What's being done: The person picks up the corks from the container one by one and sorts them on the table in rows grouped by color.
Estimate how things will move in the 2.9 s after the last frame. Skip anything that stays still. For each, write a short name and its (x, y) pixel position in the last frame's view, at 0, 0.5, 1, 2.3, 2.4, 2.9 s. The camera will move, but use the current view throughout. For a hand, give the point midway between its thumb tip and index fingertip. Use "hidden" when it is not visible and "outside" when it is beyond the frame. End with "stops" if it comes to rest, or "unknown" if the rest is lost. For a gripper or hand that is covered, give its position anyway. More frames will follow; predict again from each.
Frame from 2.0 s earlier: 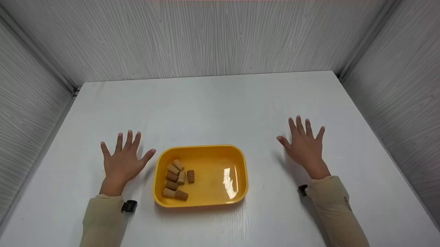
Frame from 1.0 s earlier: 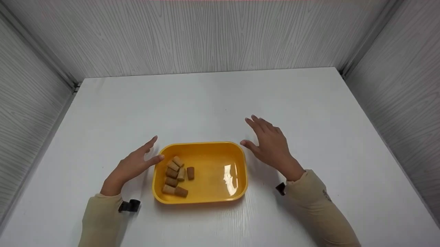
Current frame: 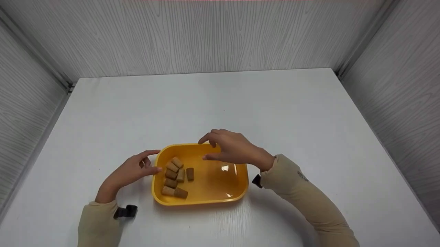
right hand: (198, 149) (189, 152) (184, 158) (191, 173) stops

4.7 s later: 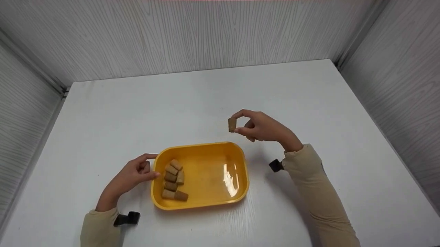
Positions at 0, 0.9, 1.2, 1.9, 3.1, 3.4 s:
dark brown cork: (232, 125) (259, 135) (256, 140) (255, 143) stops
right hand: (231, 124) (257, 134) (255, 138) (253, 140) (225, 134) (208, 136)

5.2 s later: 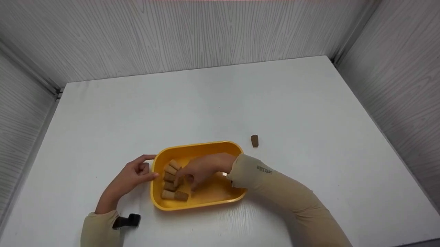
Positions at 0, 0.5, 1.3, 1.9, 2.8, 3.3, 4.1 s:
yellow plastic tray: (199, 176) (199, 176) (199, 176) (200, 175) (200, 172) (199, 169) (197, 164)
dark brown cork: (181, 196) (181, 196) (183, 193) (182, 177) (236, 132) (265, 128) (266, 139)
left hand: (157, 163) (157, 164) (157, 164) (158, 163) (157, 158) (157, 155) (155, 150)
right hand: (182, 185) (181, 189) (184, 184) (183, 173) (236, 131) (264, 127) (266, 137)

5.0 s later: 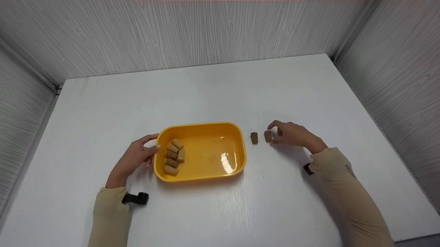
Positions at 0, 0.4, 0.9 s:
right hand: (267, 133) (260, 122) (217, 120)

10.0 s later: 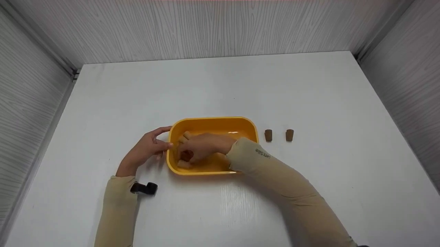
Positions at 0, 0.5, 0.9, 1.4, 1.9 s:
light tan cork: (184, 165) (188, 161) (206, 144) (238, 142) (277, 156)
right hand: (183, 158) (184, 155) (203, 141) (237, 139) (276, 152)

